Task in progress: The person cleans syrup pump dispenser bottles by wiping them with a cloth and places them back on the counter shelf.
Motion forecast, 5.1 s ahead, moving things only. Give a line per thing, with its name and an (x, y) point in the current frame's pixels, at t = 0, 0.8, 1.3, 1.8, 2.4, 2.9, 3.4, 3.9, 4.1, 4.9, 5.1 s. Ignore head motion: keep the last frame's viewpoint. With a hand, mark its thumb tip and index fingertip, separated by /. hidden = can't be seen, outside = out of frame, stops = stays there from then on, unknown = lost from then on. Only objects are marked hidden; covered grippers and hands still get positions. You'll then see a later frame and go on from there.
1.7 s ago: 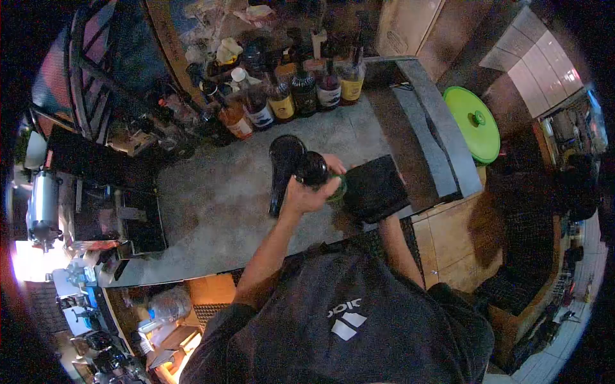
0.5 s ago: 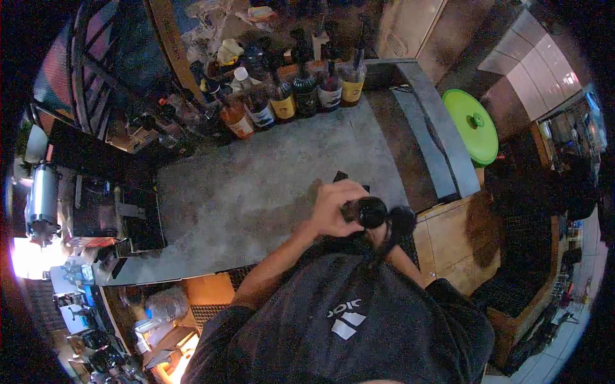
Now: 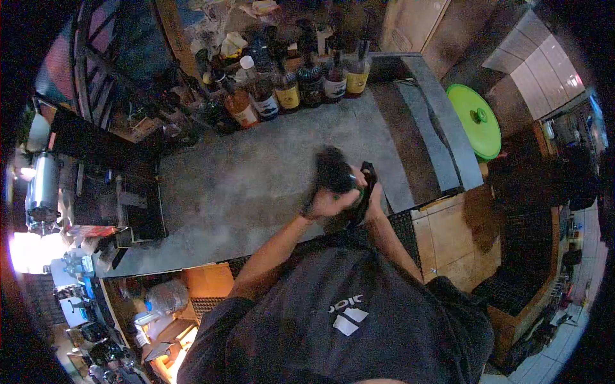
green glass syrup bottle with black pump: (342, 188) (293, 166) (285, 158) (286, 156) (284, 157) (291, 159) (294, 160) (293, 162) (294, 158) (304, 158) (303, 157)
black cloth: (365, 192) (340, 164) (312, 152) (313, 139) (310, 158) (315, 165) (322, 154) (316, 161) (319, 165) (329, 159) (337, 149)
left hand: (358, 194)/(357, 179) (300, 169)/(290, 154) (274, 170)/(269, 138) (261, 132)/(268, 109) (259, 143)/(276, 129) (265, 160)/(280, 150) (273, 134)/(289, 121) (270, 151)/(283, 139) (268, 156)/(278, 147) (270, 159)/(284, 153) (290, 154)/(299, 141)
right hand: (368, 172)/(357, 172) (343, 160)/(328, 145) (318, 142)/(298, 139) (315, 138)/(303, 131) (307, 159)/(298, 152) (315, 161)/(305, 158) (326, 145)/(312, 136) (316, 160)/(306, 151) (312, 169)/(311, 158) (327, 156)/(319, 150) (340, 145)/(324, 137)

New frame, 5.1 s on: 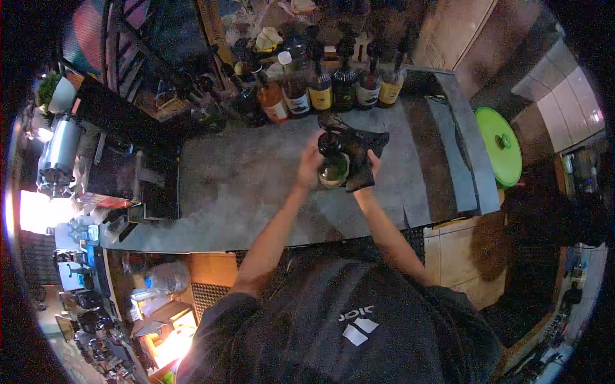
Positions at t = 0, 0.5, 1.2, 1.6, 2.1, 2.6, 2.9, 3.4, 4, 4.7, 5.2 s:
green glass syrup bottle with black pump: (332, 158) (335, 163) (367, 187) (306, 169) (281, 168) (281, 168) (281, 168) (294, 169) (289, 169) (251, 170) (171, 193)
black cloth: (365, 156) (379, 181) (358, 227) (374, 211) (342, 208) (307, 229) (266, 208) (275, 169) (294, 173) (286, 192) (268, 191)
left hand: (319, 154)/(329, 142) (351, 168)/(348, 162) (368, 199)/(372, 182) (319, 172)/(317, 165) (272, 179)/(262, 162) (292, 224)/(294, 209) (253, 198)/(257, 187) (277, 186)/(277, 167) (291, 195)/(291, 163) (289, 202)/(297, 170) (286, 199)/(304, 213)
right hand: (369, 152)/(354, 142) (396, 165)/(377, 158) (362, 192)/(347, 200) (380, 190)/(365, 198) (356, 200)/(351, 193) (329, 218)/(316, 209) (330, 213)/(327, 204) (299, 194)/(325, 168) (297, 194)/(322, 168) (274, 171)/(282, 165) (272, 184)/(258, 179)

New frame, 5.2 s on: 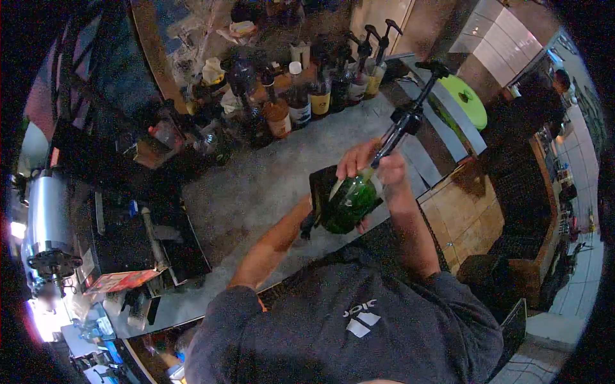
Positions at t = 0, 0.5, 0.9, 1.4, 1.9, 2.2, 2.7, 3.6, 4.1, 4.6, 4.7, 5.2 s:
green glass syrup bottle with black pump: (363, 184) (359, 170) (353, 173) (361, 168) (344, 176) (343, 167) (347, 163) (350, 170) (352, 167) (350, 172) (354, 171) (346, 175)
black cloth: (321, 197) (328, 194) (322, 200) (318, 184) (328, 184) (334, 188) (345, 188) (354, 192) (350, 185) (354, 181) (358, 179) (352, 180)
left hand: (346, 196)/(362, 203) (313, 170)/(344, 169) (314, 178)/(338, 186) (335, 190)/(324, 178) (349, 199)/(328, 166) (348, 190)/(342, 162) (358, 175)/(347, 161) (329, 193)/(321, 175) (333, 168)/(335, 151) (344, 187)/(333, 165) (343, 188)/(334, 167) (344, 194)/(332, 169)
right hand: (386, 166)/(364, 170) (372, 158)/(358, 153) (353, 169)/(348, 159) (351, 162)/(349, 159) (334, 174)/(332, 155) (330, 180)/(330, 149) (362, 169)/(370, 143) (368, 181)/(359, 166) (365, 167)/(354, 157) (378, 164)/(360, 161) (384, 158)/(366, 155) (364, 171)/(349, 167)

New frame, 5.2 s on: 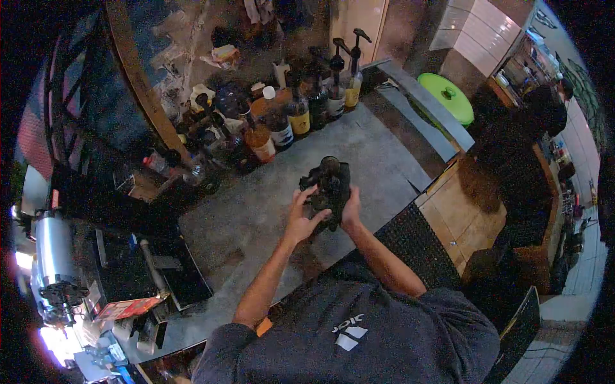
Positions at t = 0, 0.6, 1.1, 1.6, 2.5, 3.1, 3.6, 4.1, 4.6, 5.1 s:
green glass syrup bottle with black pump: (325, 195) (325, 198) (328, 193) (356, 172) (358, 157) (358, 157) (337, 160) (320, 180) (303, 188) (302, 190)
black cloth: (337, 197) (330, 206) (336, 198) (359, 183) (369, 149) (361, 151) (348, 163) (330, 178) (343, 180) (347, 188)
left hand: (328, 212)/(313, 189) (308, 185)/(318, 171) (311, 185)/(308, 167) (335, 173)/(337, 158) (347, 177)/(331, 175) (334, 154)/(331, 145) (328, 162)/(317, 150) (295, 176)/(300, 167) (308, 198)/(294, 180) (312, 203)/(286, 187)
right hand: (348, 186)/(333, 184) (344, 193)/(331, 190) (342, 194)/(334, 183) (371, 174)/(364, 164) (372, 149)/(362, 146) (365, 149)/(354, 150) (343, 164)/(341, 156) (331, 179)/(326, 173) (353, 169)/(344, 168) (361, 173)/(350, 173)

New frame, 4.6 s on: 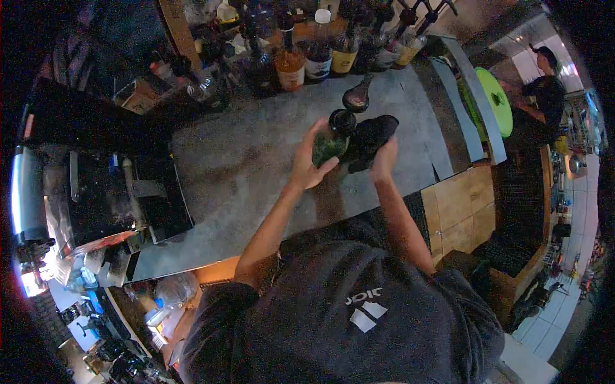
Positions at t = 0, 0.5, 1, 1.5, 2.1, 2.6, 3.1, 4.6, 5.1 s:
green glass syrup bottle with black pump: (333, 137) (329, 138) (330, 136) (330, 133) (341, 133) (339, 133) (343, 135) (339, 145) (348, 142)
black cloth: (372, 139) (374, 150) (368, 153) (373, 138) (360, 134) (396, 130) (387, 122) (360, 133) (362, 133)
left hand: (334, 150)/(323, 124) (334, 155)/(310, 129) (338, 149)/(312, 125) (304, 116)/(313, 96) (329, 113)/(322, 91) (324, 113)/(326, 99) (335, 121)/(332, 101) (327, 112)/(327, 94) (345, 128)/(337, 102)
right hand: (387, 132)/(377, 127) (395, 140)/(382, 135) (388, 143)/(373, 141) (394, 134)/(373, 122) (382, 128)/(358, 116) (426, 137)/(408, 118) (409, 124)/(385, 102) (352, 150)/(354, 134) (359, 143)/(352, 134)

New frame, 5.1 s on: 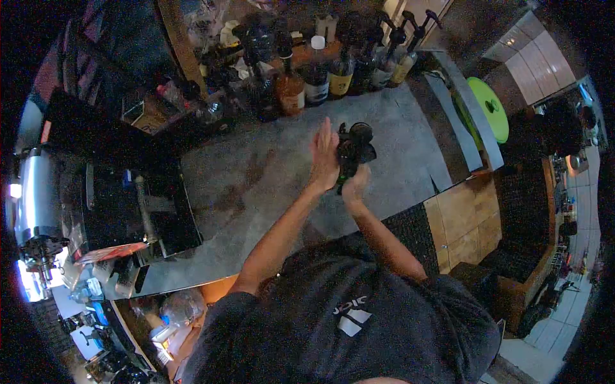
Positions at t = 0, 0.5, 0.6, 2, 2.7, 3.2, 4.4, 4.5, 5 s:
green glass syrup bottle with black pump: (346, 160) (341, 165) (341, 163) (330, 171) (328, 171) (325, 168) (319, 167) stops
black cloth: (359, 152) (355, 160) (353, 157) (379, 144) (377, 154) (358, 170) (356, 177) (360, 171) (361, 177)
left hand: (342, 147)/(334, 123) (334, 166)/(316, 139) (339, 166)/(317, 137) (326, 169)/(325, 139) (327, 168)/(323, 145) (325, 166)/(321, 145) (325, 171)/(316, 144) (322, 171)/(317, 142) (329, 171)/(322, 143)
right hand: (356, 161)/(350, 153) (354, 164)/(347, 154) (350, 168)/(347, 156) (416, 141)/(389, 124) (380, 151)/(368, 146) (342, 186)/(346, 166) (347, 195)/(348, 180) (347, 191)/(351, 175) (351, 194)/(361, 174)

